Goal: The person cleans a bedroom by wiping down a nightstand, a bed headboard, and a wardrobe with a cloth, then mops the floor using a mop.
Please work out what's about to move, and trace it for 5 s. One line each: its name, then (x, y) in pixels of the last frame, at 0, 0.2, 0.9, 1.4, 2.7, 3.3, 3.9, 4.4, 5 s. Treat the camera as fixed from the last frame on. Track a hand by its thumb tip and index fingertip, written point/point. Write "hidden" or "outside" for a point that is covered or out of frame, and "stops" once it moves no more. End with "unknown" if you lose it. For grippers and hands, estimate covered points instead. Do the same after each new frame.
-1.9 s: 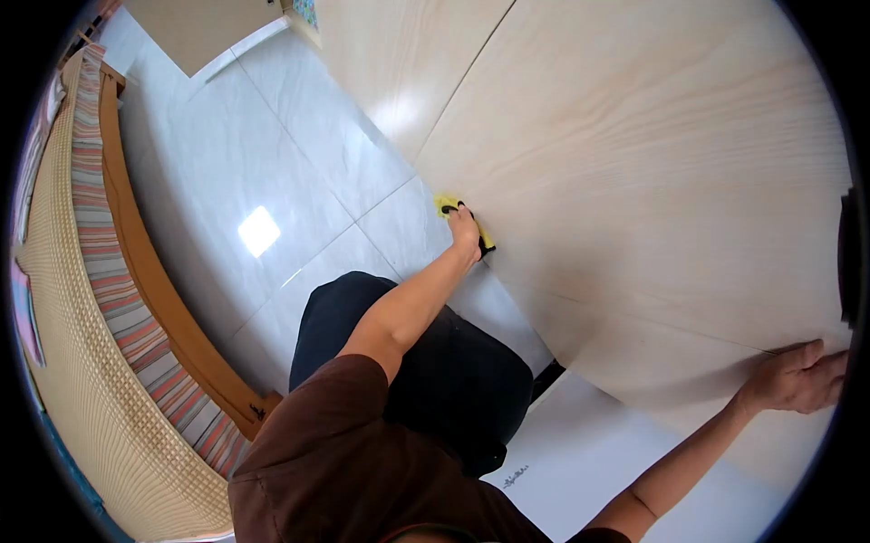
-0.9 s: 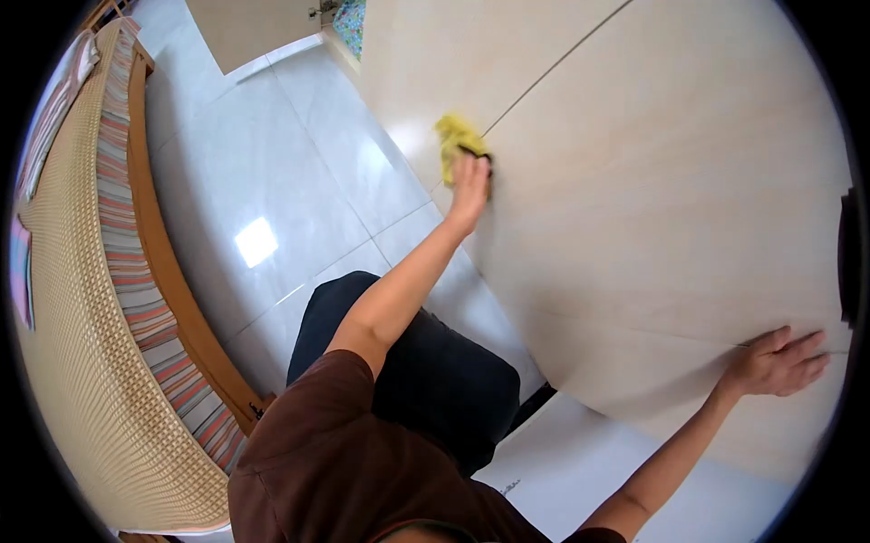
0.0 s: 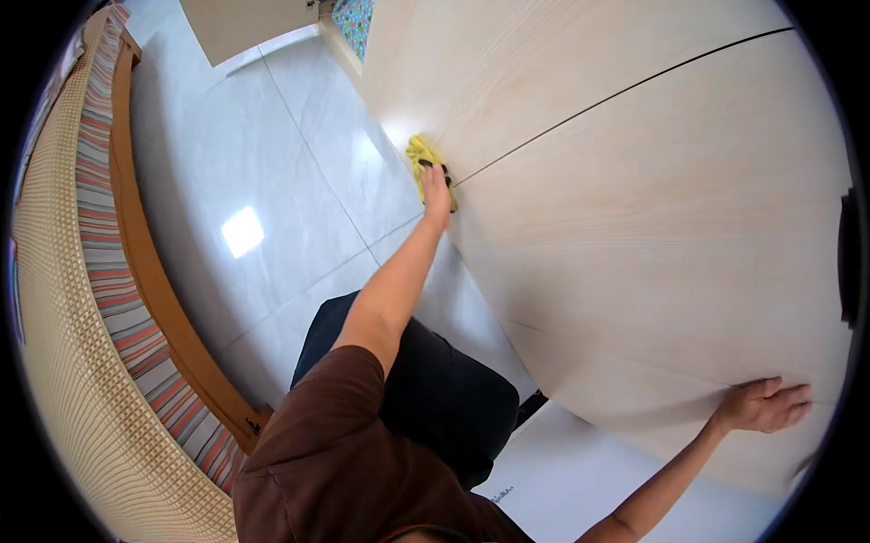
yellow cloth with black trim: (427, 166) (418, 167) (415, 172) (498, 102) (444, 70) (465, 55) (455, 81) (556, 56) (473, 67)
left hand: (433, 163)/(430, 161) (416, 160)/(426, 159) (418, 162)/(419, 161) (533, 138)/(522, 132) (472, 90)/(459, 80) (494, 90)/(482, 83) (488, 103)/(477, 95) (582, 118)/(574, 105) (491, 83)/(483, 79)
right hand: (783, 377)/(811, 382) (782, 377)/(809, 381) (780, 380)/(810, 382) (785, 379)/(811, 383) (787, 383)/(814, 387) (786, 382)/(812, 386) (786, 383)/(813, 390) (692, 259)/(742, 251) (696, 259)/(746, 254)

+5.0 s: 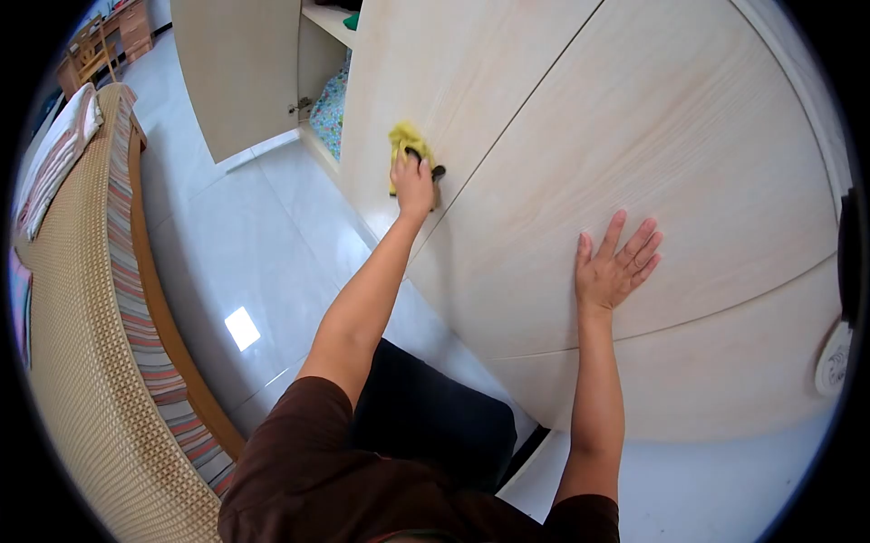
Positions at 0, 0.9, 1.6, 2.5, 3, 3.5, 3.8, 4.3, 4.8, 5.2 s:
yellow cloth with black trim: (412, 153) (434, 143) (470, 108) (380, 108) (381, 183) (364, 213) (363, 217) (379, 247) (346, 194) (368, 222)
left hand: (425, 162)/(421, 160) (458, 168)/(452, 166) (476, 125)/(497, 128) (331, 226)/(340, 228) (322, 261)/(327, 261) (325, 277)/(327, 277) (324, 289)/(322, 282) (333, 299)/(327, 288) (356, 306)/(352, 295) (335, 297)/(331, 287)
right hand: (585, 232)/(622, 209) (587, 231)/(622, 210) (481, 187)/(489, 145) (366, 128)/(352, 102) (378, 189)/(364, 173) (361, 218)/(356, 212) (361, 218)/(355, 211) (378, 249)/(375, 246) (350, 201)/(340, 190) (369, 222)/(361, 213)

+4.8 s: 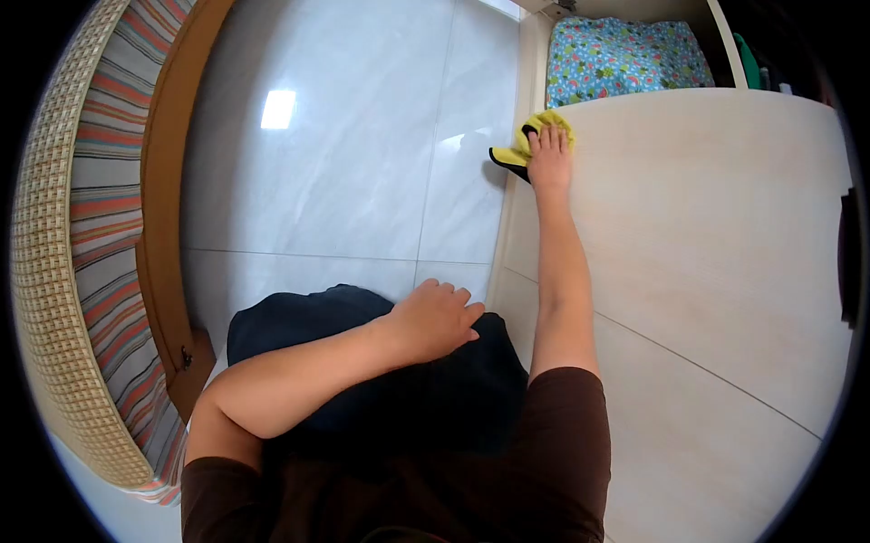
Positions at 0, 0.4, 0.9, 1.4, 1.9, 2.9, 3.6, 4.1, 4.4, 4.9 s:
yellow cloth with black trim: (536, 144) (528, 196) (755, 121) (587, 192) (801, 107) (762, 459) hidden hidden hidden hidden
left hand: (469, 338)/(472, 312) (451, 298)/(451, 272) (456, 302)/(454, 277) (452, 298)/(452, 273) (483, 339)/(478, 317) unknown
right hand: (533, 156)/(533, 133) (530, 199)/(529, 179) (749, 133)/(768, 107) (588, 195)/(584, 177) (810, 113)/(804, 90) (786, 431)/(785, 408) unknown

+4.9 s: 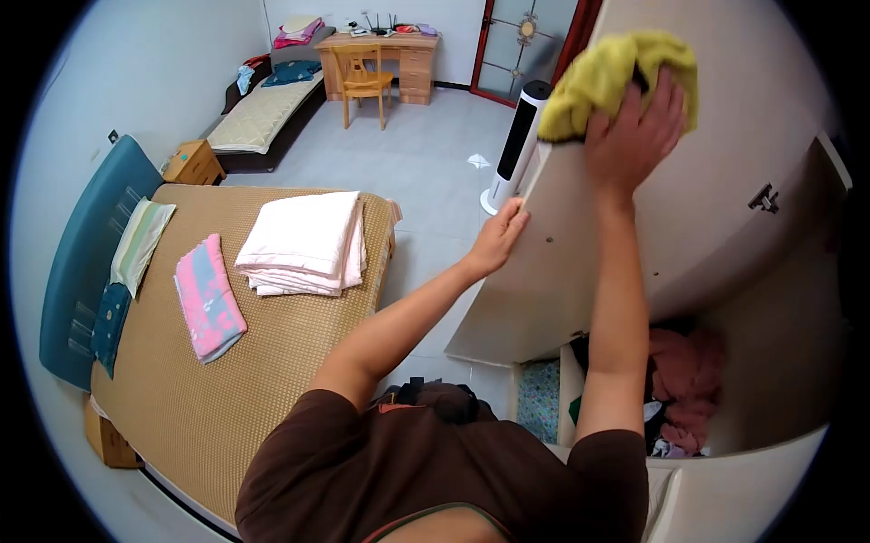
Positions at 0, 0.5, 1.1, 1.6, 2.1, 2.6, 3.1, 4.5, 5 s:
yellow cloth with black trim: (618, 81) (588, 165) (664, 260) (677, 114) (531, 238) (641, 120) hidden (669, 277) (628, 198)
light wood wardrobe door: (618, 210) (634, 207) (628, 224) (614, 233) (621, 228) (610, 284) (695, 365) (667, 361) (667, 361)
left hand: (525, 215)/(531, 208) (517, 220)/(531, 211) (522, 232)/(533, 219) (518, 225)/(532, 218) (487, 205)/(521, 216) (502, 275)/(530, 277) (549, 429)/(582, 431) (580, 330)/(579, 350) (541, 239)/(545, 259)
right hand: (602, 100)/(623, 74) (586, 183)/(609, 155) (657, 263)/(680, 266) (652, 116)/(701, 115) (509, 253)/(523, 230) (619, 140)/(698, 104) unknown

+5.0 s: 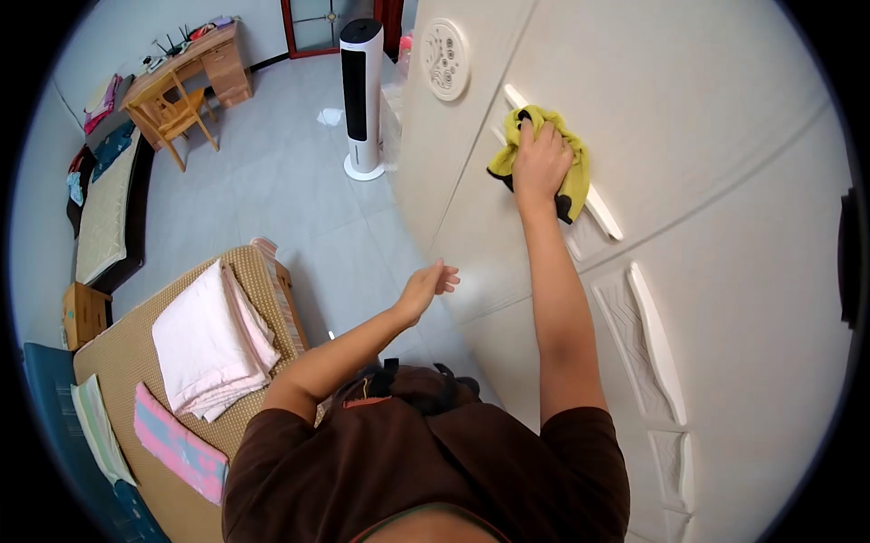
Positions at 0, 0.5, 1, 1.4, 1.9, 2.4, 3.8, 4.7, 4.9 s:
yellow cloth with black trim: (541, 160) (507, 108) (479, 93) (481, 108) (421, 89) (358, 22) (369, 32) (423, 13) (439, 41)
left hand: (440, 259)/(455, 273) (357, 188)/(377, 202) (308, 137)/(323, 149) (339, 101)/(351, 115) (364, 75)/(375, 89) (301, 53)/(312, 63) (350, 15)/(355, 24) (361, 5)/(364, 11) outside/(377, 5)
right hand: (530, 136)/(530, 128) (490, 91)/(490, 69) (453, 75)/(456, 64) (443, 81)/(449, 77) (396, 64)/(405, 55) (347, 10)/(356, 1) (351, 16)/(356, 13) outside (425, 18)/(435, 14)

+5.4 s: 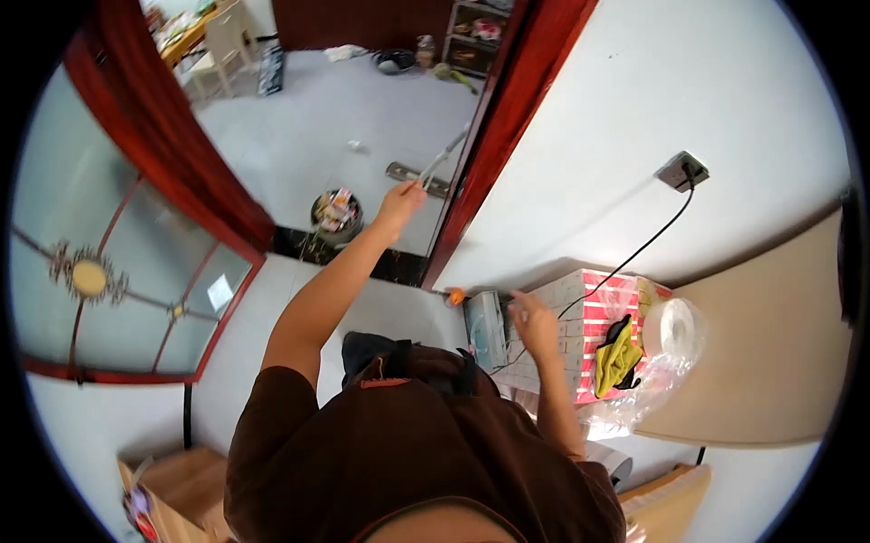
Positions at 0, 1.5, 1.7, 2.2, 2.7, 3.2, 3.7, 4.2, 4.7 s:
flat mop with white and metal handle: (430, 171) (386, 200) (365, 271) (332, 396) (342, 468) outside outside outside hidden
left hand: (422, 185)/(424, 187) (400, 187)/(397, 187) (374, 300)/(368, 294) (314, 456)/(318, 449) (330, 461)/(338, 453) (329, 533)/(334, 533) outside outside outside
right hand: (512, 309)/(516, 296) (311, 433)/(323, 431) (266, 445)/(297, 450) (294, 517)/(307, 534) outside unknown

